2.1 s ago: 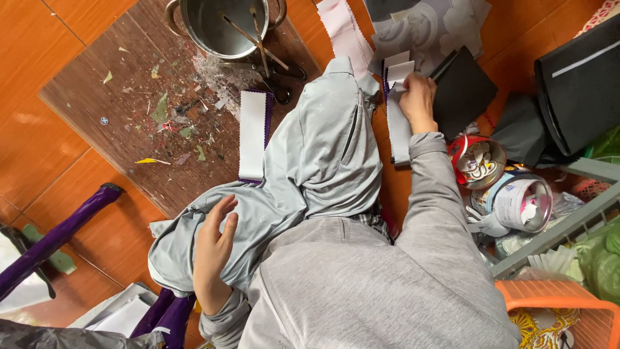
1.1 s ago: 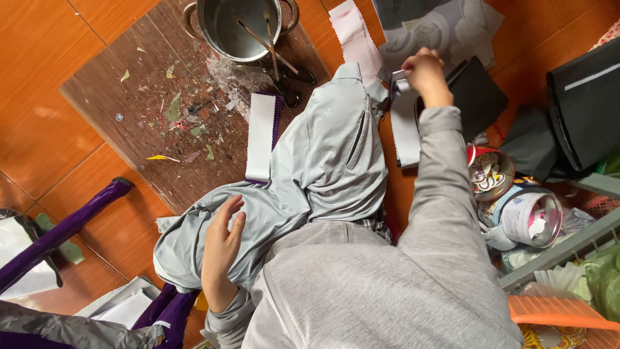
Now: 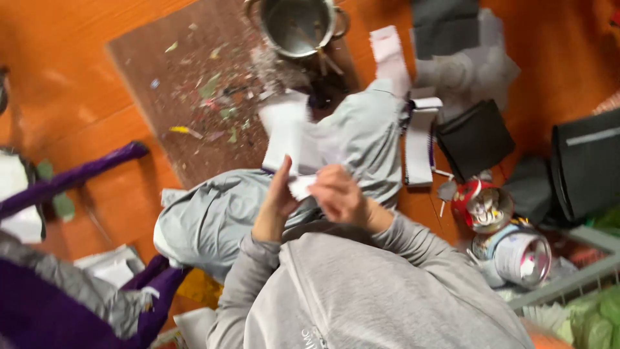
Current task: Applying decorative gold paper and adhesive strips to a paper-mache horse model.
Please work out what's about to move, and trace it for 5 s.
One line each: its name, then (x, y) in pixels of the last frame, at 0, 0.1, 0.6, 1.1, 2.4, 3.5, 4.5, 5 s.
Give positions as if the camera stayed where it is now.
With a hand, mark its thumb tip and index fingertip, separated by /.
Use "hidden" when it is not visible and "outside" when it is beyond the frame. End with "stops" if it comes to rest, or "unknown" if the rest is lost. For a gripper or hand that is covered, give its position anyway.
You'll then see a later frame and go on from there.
purple and white serrated paper strip bundle: (295, 145) (286, 161) (262, 157) (279, 161) (223, 168) (205, 185) (227, 171) (242, 163)
purple and white serrated paper strip: hidden hidden hidden hidden (240, 153) (278, 191) (254, 157) (267, 156)
grey printed paper scrap: (320, 147) (300, 141) (352, 82) (444, 20) stops
left hand: (288, 160)/(305, 156) (283, 157)/(294, 153) (269, 167)/(288, 161) (283, 182)/(294, 165) (239, 181)/(242, 170) (205, 185)/(211, 176) (253, 186)/(247, 175) (265, 182)/(258, 172)
right hand: (321, 192)/(317, 187) (307, 199)/(300, 191) (369, 95)/(386, 71) (318, 115)/(309, 94) (245, 143)/(238, 116) (264, 158)/(258, 158) (260, 133)/(255, 127) (268, 128)/(264, 116)

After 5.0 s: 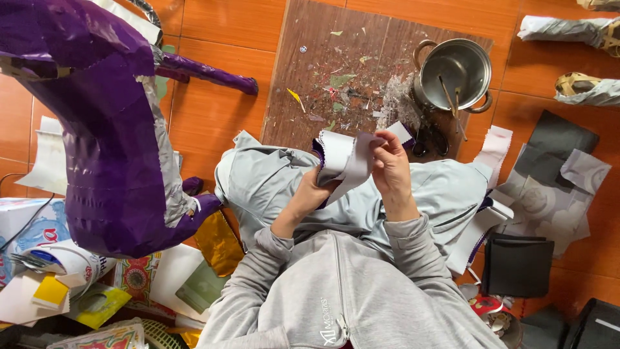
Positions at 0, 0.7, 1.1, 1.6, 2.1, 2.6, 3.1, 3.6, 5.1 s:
purple and white serrated paper strip bundle: (333, 155) (332, 151) (329, 152) (330, 153) (293, 143) (280, 152) (253, 235) (202, 267) (196, 263)
purple and white serrated paper strip: (357, 165) (362, 158) (362, 158) (363, 156) (362, 205) (323, 194) (334, 139) (353, 121) (297, 163)
left hand: (339, 183)/(340, 171) (339, 180)/(337, 165) (338, 180)/(336, 166) (338, 181)/(339, 168) (289, 134)/(314, 131) (285, 132)/(309, 126) (284, 204)/(290, 204) (208, 271)/(209, 275) (301, 160)/(309, 146)
right hand: (376, 145)/(381, 134) (380, 143)/(381, 133) (381, 144)/(384, 134) (380, 146)/(384, 135) (387, 194)/(383, 183) (327, 181)/(321, 166) (381, 120)/(378, 114) (383, 110)/(380, 111) (323, 199)/(312, 190)

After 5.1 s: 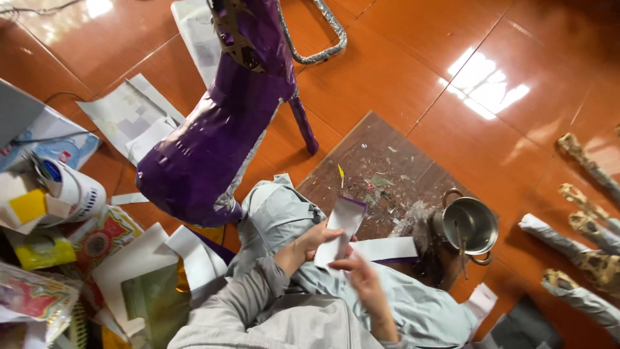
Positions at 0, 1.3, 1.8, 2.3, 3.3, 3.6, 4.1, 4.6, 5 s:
purple and white serrated paper strip: (339, 231) (336, 225) (337, 213) (330, 200) (382, 251) (383, 242) (372, 258) (392, 269) (418, 245)
left hand: (343, 231)/(352, 225) (334, 197)/(353, 202) (333, 166)/(354, 176) (305, 124)/(323, 131) (370, 222)/(390, 231) (369, 225)/(387, 227) (379, 237)/(393, 239) (375, 281)/(391, 277) (363, 285)/(372, 289)
right hand: (345, 271)/(340, 258) (343, 274)/(338, 256) (346, 276)/(344, 256) (379, 293)/(381, 282) (409, 240)/(412, 238) (408, 226)/(408, 225) (411, 233)/(422, 223) (436, 251)/(441, 247) (495, 204)/(495, 207)

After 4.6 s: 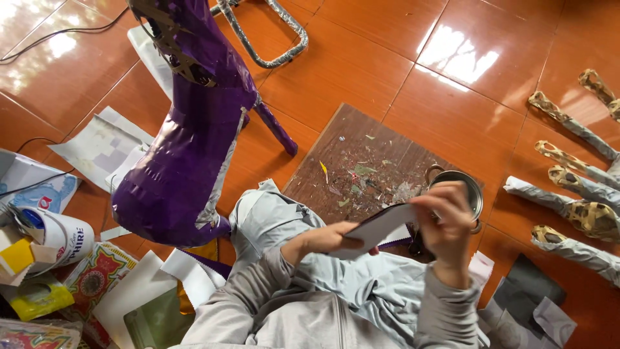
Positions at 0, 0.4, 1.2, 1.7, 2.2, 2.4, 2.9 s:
purple and white serrated paper strip: (376, 230) (398, 203) (335, 181) (341, 188) (339, 214) (339, 220) (338, 220)
black scissors: (426, 234) (426, 234) (426, 234) (426, 234) (426, 234) (441, 229) (398, 235)
left hand: (363, 246)/(378, 239) (354, 252)/(364, 255) (317, 176)/(348, 188) (339, 189)/(357, 200) (339, 189)/(350, 185) (339, 192)/(351, 187) (342, 193)/(357, 193)
right hand: (411, 203)/(414, 199) (459, 148)/(460, 150) (336, 222)/(332, 212) (355, 220)/(348, 233) (402, 233)/(404, 232) (428, 243)/(440, 222) (388, 258)/(397, 229)

